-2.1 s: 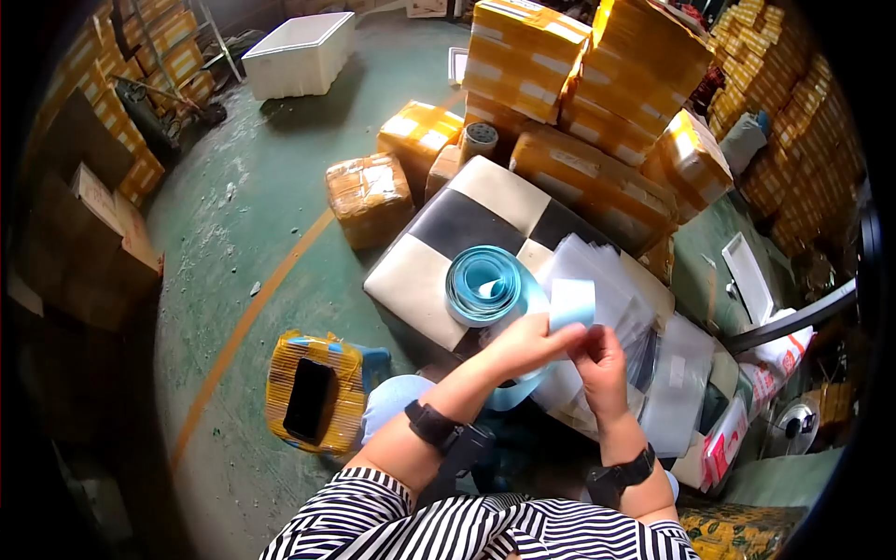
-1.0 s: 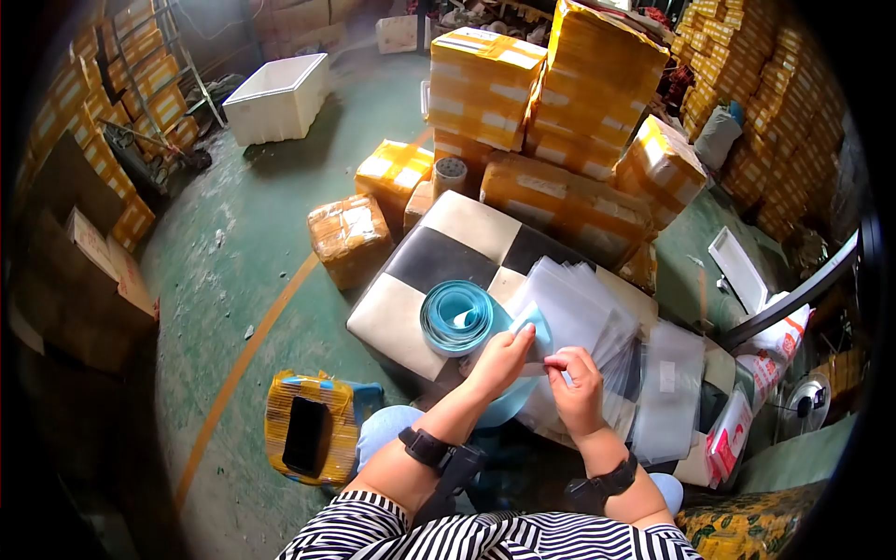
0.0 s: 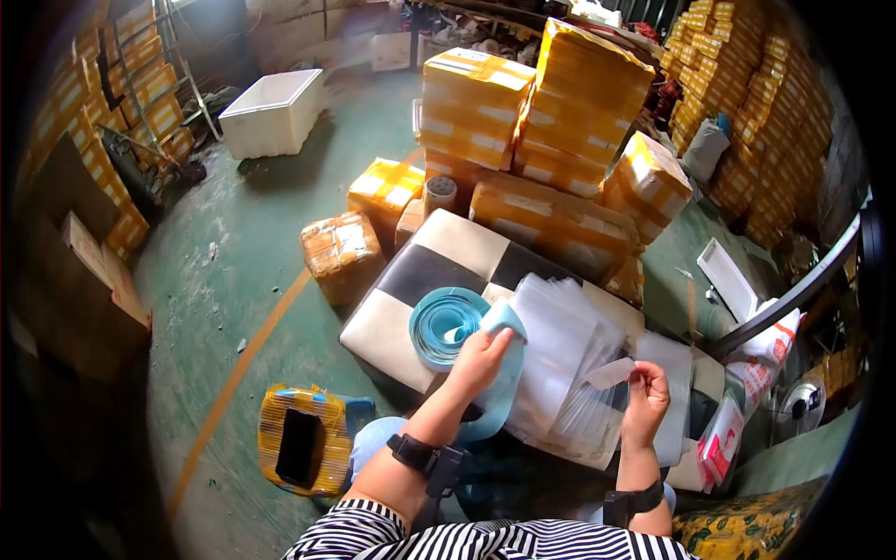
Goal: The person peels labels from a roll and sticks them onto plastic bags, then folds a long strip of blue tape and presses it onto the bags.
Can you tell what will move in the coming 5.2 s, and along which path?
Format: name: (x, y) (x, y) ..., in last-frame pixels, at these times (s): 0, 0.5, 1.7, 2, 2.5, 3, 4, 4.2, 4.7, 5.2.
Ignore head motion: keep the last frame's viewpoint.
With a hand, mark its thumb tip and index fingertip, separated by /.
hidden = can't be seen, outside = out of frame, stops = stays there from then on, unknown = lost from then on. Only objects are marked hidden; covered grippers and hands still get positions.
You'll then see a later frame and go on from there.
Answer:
blue roll of labels: (448, 328) (447, 330) (457, 322) (457, 322) (458, 324) (453, 326) (469, 326) (473, 327) (475, 327) (460, 330)
white label: (609, 374) (603, 352) (545, 331) (549, 335) (542, 331) (548, 336) (672, 364) (653, 389) (659, 385) (665, 381)
clear plastic bag: (546, 353) (546, 353) (546, 353) (546, 353) (546, 353) (544, 353) (664, 391) (652, 405) (663, 397) (662, 397)
left hand: (509, 334)/(514, 341) (515, 352)/(519, 360) (496, 330)/(501, 338) (499, 333)/(504, 340) (504, 334)/(507, 339) (509, 336)/(511, 340) (510, 334)/(511, 339) (511, 338)/(511, 341) (517, 340)/(514, 347) (512, 335)/(519, 338)
right hand: (634, 373)/(637, 367) (626, 358)/(627, 350) (556, 321)/(559, 321) (559, 327)/(568, 324) (544, 340)/(550, 320) (571, 360)/(589, 363) (697, 370)/(693, 374) (682, 390)/(684, 391) (631, 385)/(650, 369) (591, 369)/(599, 350)

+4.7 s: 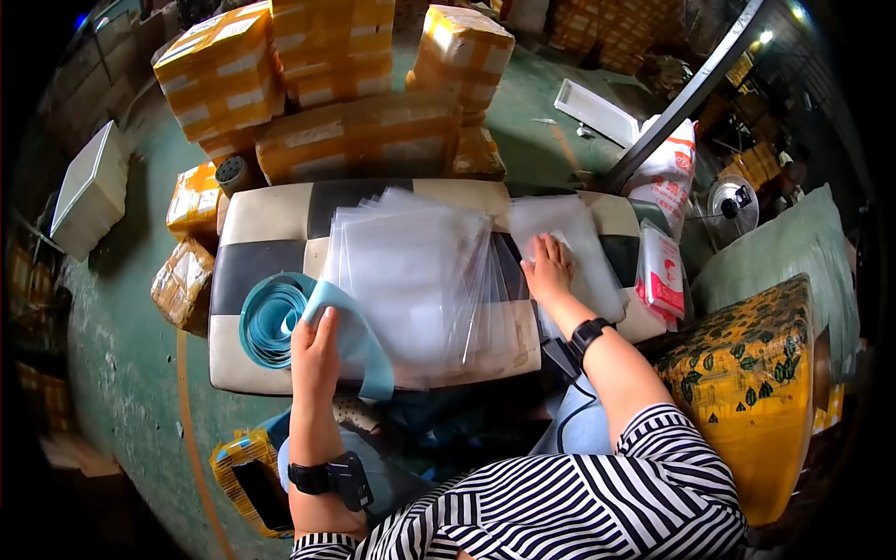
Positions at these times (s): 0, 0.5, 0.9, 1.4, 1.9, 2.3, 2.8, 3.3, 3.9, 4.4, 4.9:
blue roll of labels: (279, 319) (272, 328) (263, 339) (271, 340) (280, 391) (282, 412) (294, 413) (285, 400) (261, 365) (259, 338) (257, 343)
white label: hidden hidden hidden hidden hidden hidden hidden (436, 437) (472, 400) (419, 360) (426, 391)
left hand: (330, 307)/(336, 313) (324, 303)/(337, 299) (373, 343)/(373, 334) (398, 364)/(407, 336) (234, 276)/(226, 223) (407, 470)/(414, 421) (514, 456)/(517, 428) (453, 448)/(465, 408) (460, 388)/(478, 374) (408, 340)/(430, 349) (417, 366)/(417, 380)
right hand: (523, 266)/(537, 240) (445, 288)/(444, 261) (384, 349)/(372, 289) (462, 366)/(464, 358) (517, 416)/(524, 408) (662, 336)/(654, 324) (612, 364)/(611, 338) (521, 396)/(523, 351) (490, 399)/(493, 372) (438, 361)/(424, 342) (439, 376)/(429, 366)

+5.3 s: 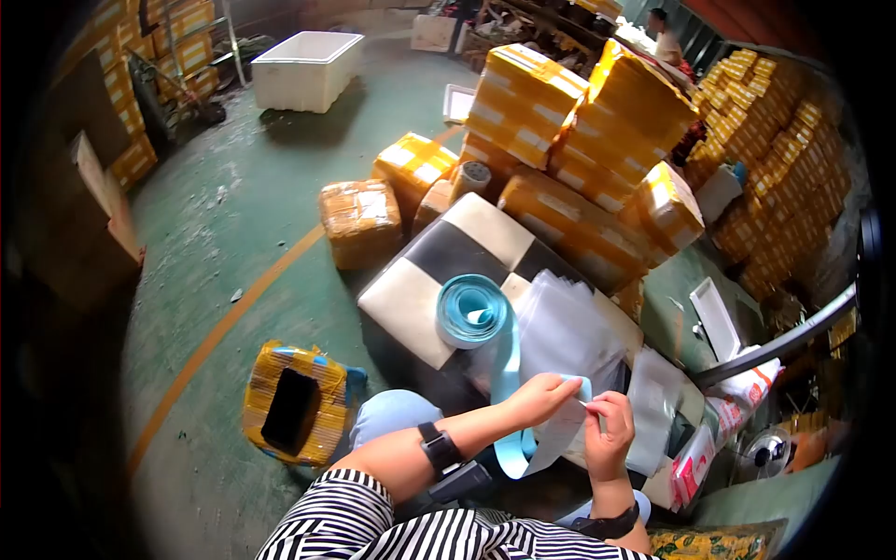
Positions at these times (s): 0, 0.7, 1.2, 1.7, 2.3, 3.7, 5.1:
blue roll of labels: (472, 311) (475, 310) (485, 309) (476, 309) (474, 308) (496, 311) (479, 310)
white label: (571, 412) (570, 410) (586, 412) (572, 350) (561, 344) (661, 371) (653, 404)
clear plastic bag: (556, 340) (556, 340) (556, 340) (556, 340) (556, 340) (655, 400) (649, 410)
left hand: (580, 380)/(565, 402) (584, 386)/(564, 403) (563, 359)/(566, 379) (571, 448)/(551, 450) (572, 447)/(550, 450) (581, 419)/(555, 429) (570, 381)/(563, 395)
right hand: (592, 410)/(595, 405) (585, 406)/(591, 397) (618, 411)/(628, 410) (593, 339)/(593, 340) (573, 331)/(580, 332) (687, 390)/(684, 390) (584, 402)/(586, 387)

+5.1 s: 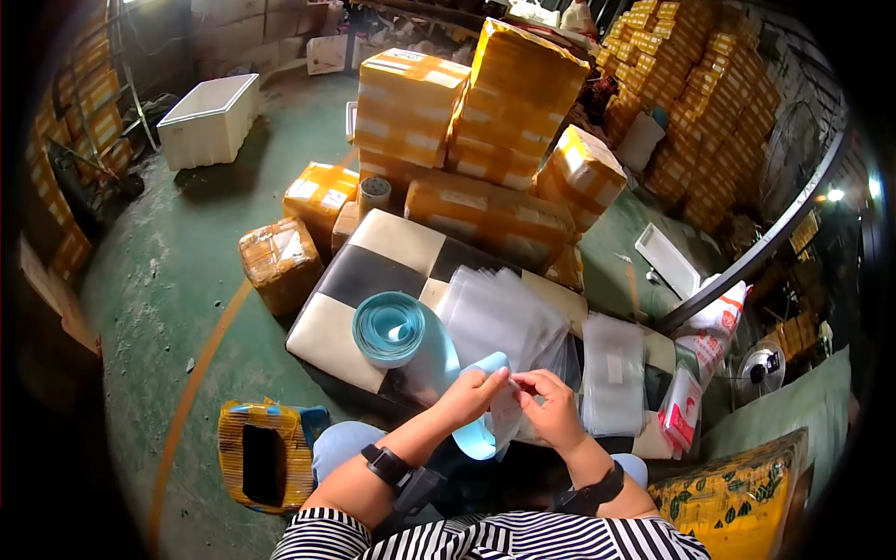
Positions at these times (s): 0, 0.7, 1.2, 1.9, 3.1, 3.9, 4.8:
white label: (505, 395) (504, 399) (508, 396) (505, 395) (492, 325) stops
left hand: (503, 375)/(503, 389) (506, 376)/(498, 391) (505, 366)/(495, 388) (495, 356)/(495, 381) (525, 440)/(502, 442) (523, 444)/(509, 442) (525, 405)/(500, 416)
right hand: (522, 393)/(518, 378) (523, 395)/(521, 385) (524, 392)/(526, 387) (525, 390)/(527, 387) (506, 315)/(507, 317) (501, 330)/(498, 321) (524, 371)/(546, 357)

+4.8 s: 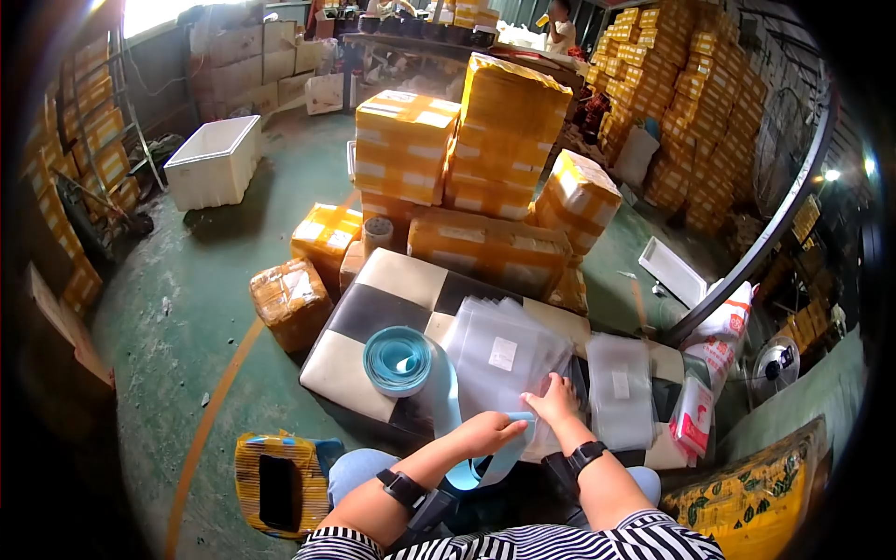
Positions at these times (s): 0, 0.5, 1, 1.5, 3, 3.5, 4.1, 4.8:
blue roll of labels: (398, 361) (402, 359) (417, 356) (426, 355) (405, 357) stops
white label: (503, 354) (509, 357) (602, 326) (620, 373) (616, 381) stops
clear plastic bag: (497, 371) (509, 372) (603, 354) (619, 389) stops
white label: hidden hidden hidden hidden (500, 400) (525, 358) (495, 351) (498, 352)
left hand: (528, 425)/(506, 438) (529, 432)/(501, 447) (530, 429)/(506, 443) (497, 384)/(507, 395) (488, 381)/(497, 394) (440, 362)/(456, 372) (454, 362)/(468, 373) (456, 363)/(469, 376)
right hand: (530, 394)/(551, 380) (552, 379)/(551, 382) (643, 340)/(638, 342) (636, 383)/(645, 370) (518, 411)/(519, 404) (538, 348)/(539, 347) (506, 345)/(516, 332) (517, 383)/(542, 369)

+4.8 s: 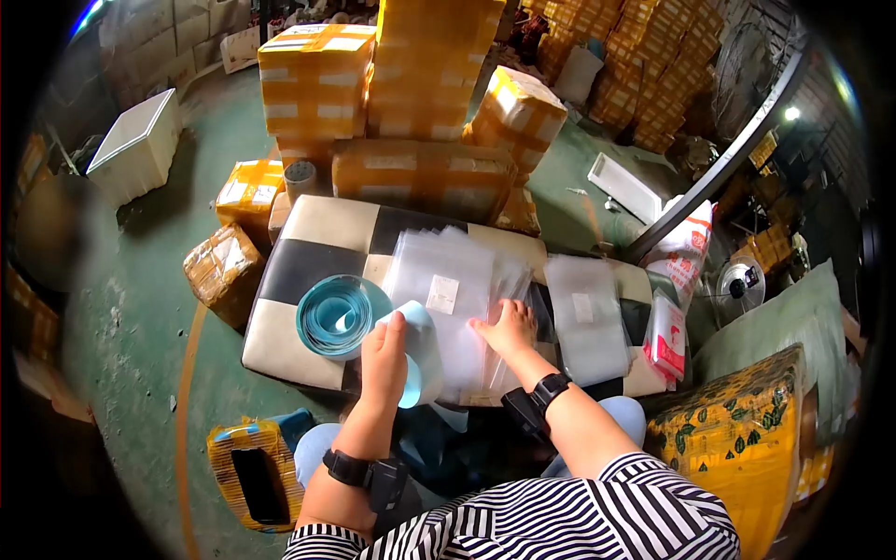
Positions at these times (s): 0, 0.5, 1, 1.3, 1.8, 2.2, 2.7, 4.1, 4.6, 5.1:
blue roll of labels: (337, 316) (338, 318) (354, 313) (357, 311) (343, 317) (334, 323) stops
white label: (442, 294) (465, 292) (579, 291) (583, 306) stops
clear plastic bag: (441, 311) (465, 316) (583, 319) (578, 323) (586, 318) stops
white label: hidden hidden hidden hidden hidden (456, 365) (454, 363) (486, 303) (438, 290) (438, 294)
left hand: (395, 315)/(414, 326) (393, 316)/(410, 332) (401, 314)/(418, 327) (408, 313)/(421, 328) (420, 320)/(435, 334) (441, 339)/(452, 350) (439, 337)/(445, 359) (480, 399)/(459, 409) (489, 415)/(471, 421) (488, 413)/(469, 418)
right hand: (473, 321)/(498, 303) (507, 299)/(506, 298) (612, 290)/(610, 294) (613, 313)/(615, 316) (456, 382)/(445, 369) (462, 361)/(465, 337) (473, 364)/(466, 346) (502, 284)/(503, 282) (447, 280)/(454, 276) (442, 293)/(440, 275)

